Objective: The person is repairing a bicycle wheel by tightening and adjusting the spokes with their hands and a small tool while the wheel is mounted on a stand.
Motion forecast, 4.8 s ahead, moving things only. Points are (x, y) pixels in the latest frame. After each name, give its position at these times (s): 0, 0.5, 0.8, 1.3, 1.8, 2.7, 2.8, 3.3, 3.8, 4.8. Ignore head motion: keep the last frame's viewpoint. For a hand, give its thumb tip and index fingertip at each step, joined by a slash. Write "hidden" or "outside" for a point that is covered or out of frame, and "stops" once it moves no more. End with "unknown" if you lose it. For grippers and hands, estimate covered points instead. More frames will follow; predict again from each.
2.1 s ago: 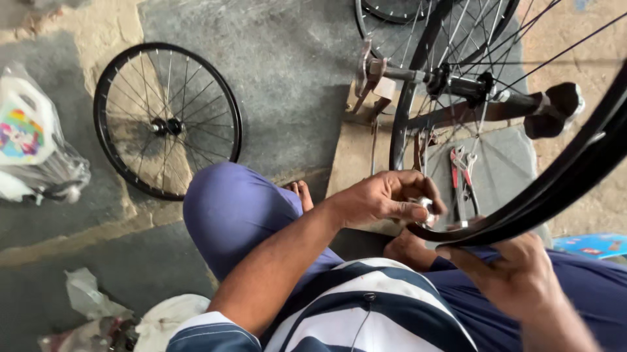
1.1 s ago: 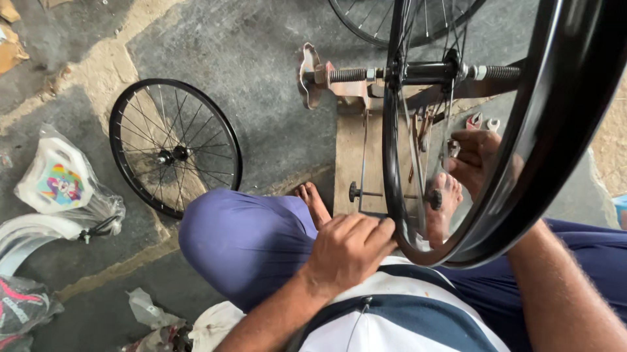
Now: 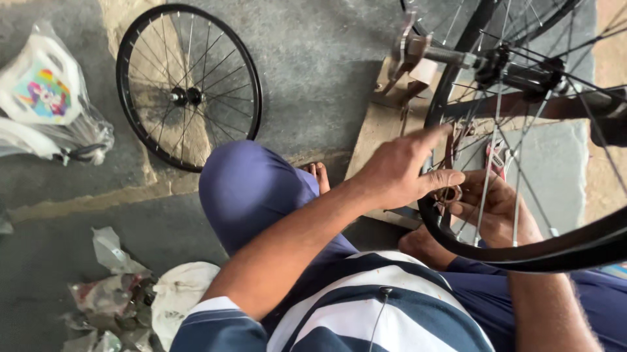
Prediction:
small round metal spoke wrench: (447, 194) (451, 202) (454, 208) (448, 194) (453, 192) (457, 213) (457, 213) (455, 211) (448, 203) (443, 189)
left hand: (467, 177)/(451, 121) (469, 179)/(459, 140) (481, 190)/(470, 161) (467, 157)/(463, 144) (458, 171)/(457, 161) (457, 218)/(475, 203) (452, 213)/(478, 204) (457, 225)/(476, 205) (450, 184)/(443, 177) (450, 202)/(451, 187)
right hand: (452, 206)/(453, 183) (441, 196)/(450, 189) (464, 206)/(459, 181) (444, 198)/(448, 179) (459, 197)/(461, 177) (481, 252)/(486, 241) (483, 250)/(490, 239) (472, 250)/(478, 238) (457, 217)/(455, 191) (459, 209)/(463, 187)

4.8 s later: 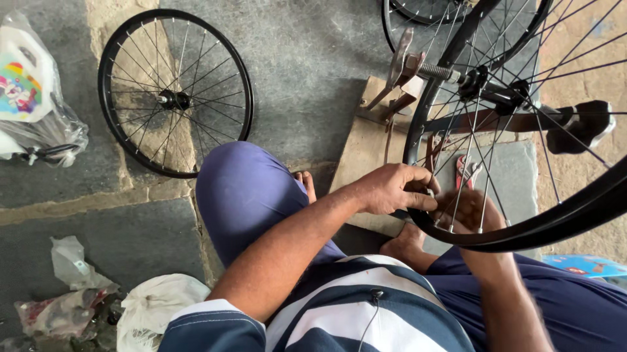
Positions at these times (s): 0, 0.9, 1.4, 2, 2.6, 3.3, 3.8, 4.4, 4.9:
black spoked bicycle wheel: (498, 94) (490, 116) (461, 127) (565, 111) (511, 108) (475, 115) (485, 119) (472, 121) (478, 118)
small round metal spoke wrench: (429, 198) (421, 220) (403, 222) hidden hidden (424, 203) (407, 222) (401, 228) (408, 221)
left hand: (436, 209)/(435, 196) (425, 228)/(430, 221) (403, 234)/(397, 212) (561, 246)/(527, 209) (488, 277)/(474, 247) (399, 254)/(407, 230) (430, 282)/(416, 239) (391, 254)/(398, 227) (401, 255)/(407, 229)
right hand: (443, 217)/(446, 196) (431, 247)/(431, 225) (408, 229)/(397, 205) (399, 199)/(396, 189) (437, 188)/(437, 177) (430, 205)/(432, 195) (420, 223)/(415, 218) (416, 219)/(407, 229) (417, 219)/(412, 214)

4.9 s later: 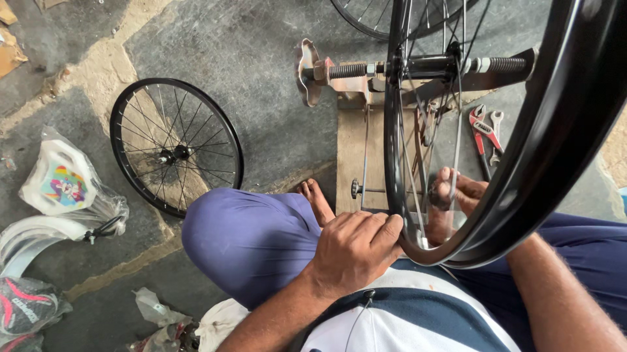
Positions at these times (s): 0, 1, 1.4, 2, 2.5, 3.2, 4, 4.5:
black spoked bicycle wheel: (451, 70) (447, 68) (450, 60) (468, 45) (464, 44) (468, 39) (458, 38) (464, 32)
small round metal spoke wrench: (438, 191) (445, 179) (458, 180) (434, 166) (430, 171) (432, 177) (414, 175) (419, 171)
left hand: (403, 245)/(398, 219) (402, 240)/(398, 219) (417, 148)/(397, 110) (421, 148)/(425, 137) (420, 149)/(423, 140) (430, 165)/(436, 152) (414, 180)/(431, 172) (422, 180)/(423, 158)
right hand: (444, 188)/(443, 181) (454, 173)/(451, 167) (464, 171)/(464, 158) (437, 168)/(436, 147) (433, 180)/(430, 154) (442, 190)/(437, 165) (442, 220)/(436, 181) (441, 181)/(438, 162)

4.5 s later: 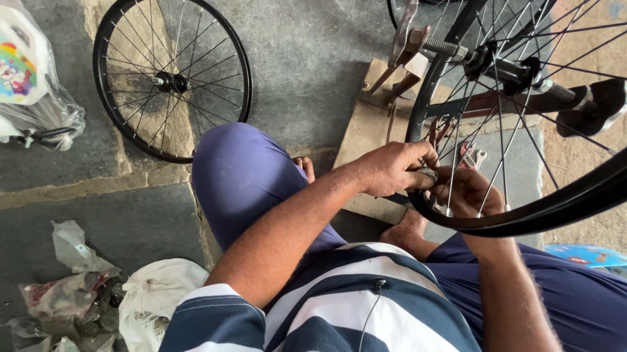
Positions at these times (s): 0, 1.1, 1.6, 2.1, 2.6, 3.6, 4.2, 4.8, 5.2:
black spoked bicycle wheel: (506, 71) (508, 73) (505, 75) (505, 75) (504, 78) (501, 73) (502, 71) (493, 84) (499, 81)
small round metal spoke wrench: (425, 178) (436, 184) (432, 187) (427, 186) (435, 183) (424, 181) (426, 182) (425, 195) (420, 183)
left hand: (431, 184)/(431, 168) (439, 172)/(434, 153) (442, 166)/(442, 158) (442, 165)/(438, 158) (447, 200)/(436, 182) (424, 192)/(428, 172) (428, 197)/(426, 177) (446, 203)/(432, 183) (440, 191)/(421, 170)
right hand: (442, 191)/(441, 175) (441, 195)/(446, 179) (439, 201)/(438, 190) (441, 195)/(442, 179) (435, 232)/(440, 221) (468, 231)/(481, 224) (456, 235)/(464, 229) (459, 244)/(464, 233) (440, 240)/(443, 228)

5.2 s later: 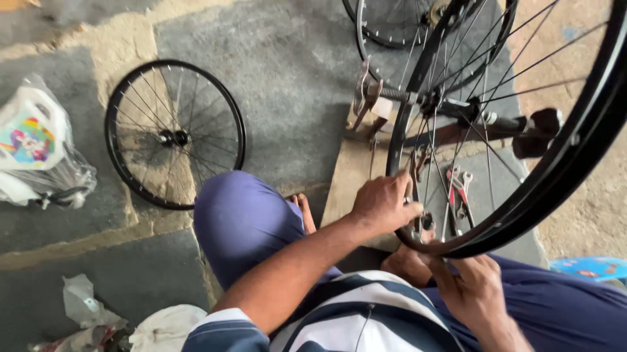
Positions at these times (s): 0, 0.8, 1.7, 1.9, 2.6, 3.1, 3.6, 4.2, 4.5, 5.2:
black spoked bicycle wheel: (460, 110) (476, 112) (501, 103) (473, 116) (458, 126) (462, 122) (454, 115) (471, 110) stops
small round metal spoke wrench: (409, 204) (425, 223) (427, 186) (428, 182) (429, 185) (430, 186) (419, 198) (416, 202) stops
left hand: (427, 211)/(408, 192) (418, 225)/(431, 214) (484, 214)/(499, 148) (416, 212)/(418, 216) (402, 267)/(403, 240) (415, 275)/(408, 249) (412, 261)/(409, 229) (421, 178)/(415, 149) (424, 176)/(415, 150) (426, 178)/(419, 156)
right hand: (429, 258)/(430, 246) (463, 262)/(465, 250) (425, 193)/(426, 174) (429, 197)/(433, 179) (427, 198)/(431, 181) (428, 198)/(432, 180) (421, 208)/(420, 188) (420, 210)/(421, 194) (418, 210)/(423, 193) (425, 208)/(424, 193)

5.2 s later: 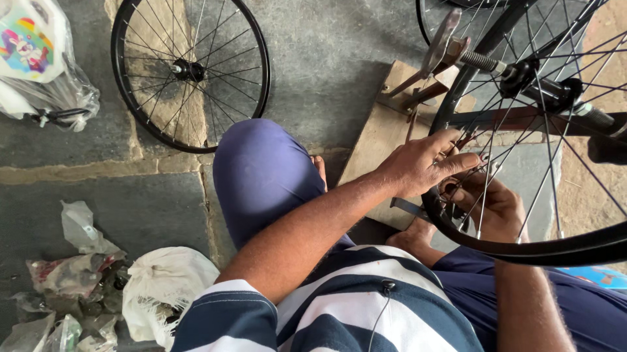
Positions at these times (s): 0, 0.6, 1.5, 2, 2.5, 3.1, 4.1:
black spoked bicycle wheel: (542, 88) (538, 86) (539, 90) (537, 86) (532, 90) (512, 115) (563, 146)
small round metal spoke wrench: (450, 189) (454, 204) (462, 210) (443, 189) (447, 188) (420, 204) hidden
left hand: (473, 163)/(461, 137) (476, 170)/(469, 154) (457, 166)/(456, 161) (458, 165)/(456, 160) (460, 196)/(446, 172) (439, 216)/(424, 196) (501, 267)/(480, 230)
right hand: (456, 194)/(457, 178) (469, 217)/(459, 197) (485, 215)/(488, 205) (445, 191)/(446, 175) (441, 236)/(450, 221) (425, 258)/(429, 240) (431, 210)/(434, 199)

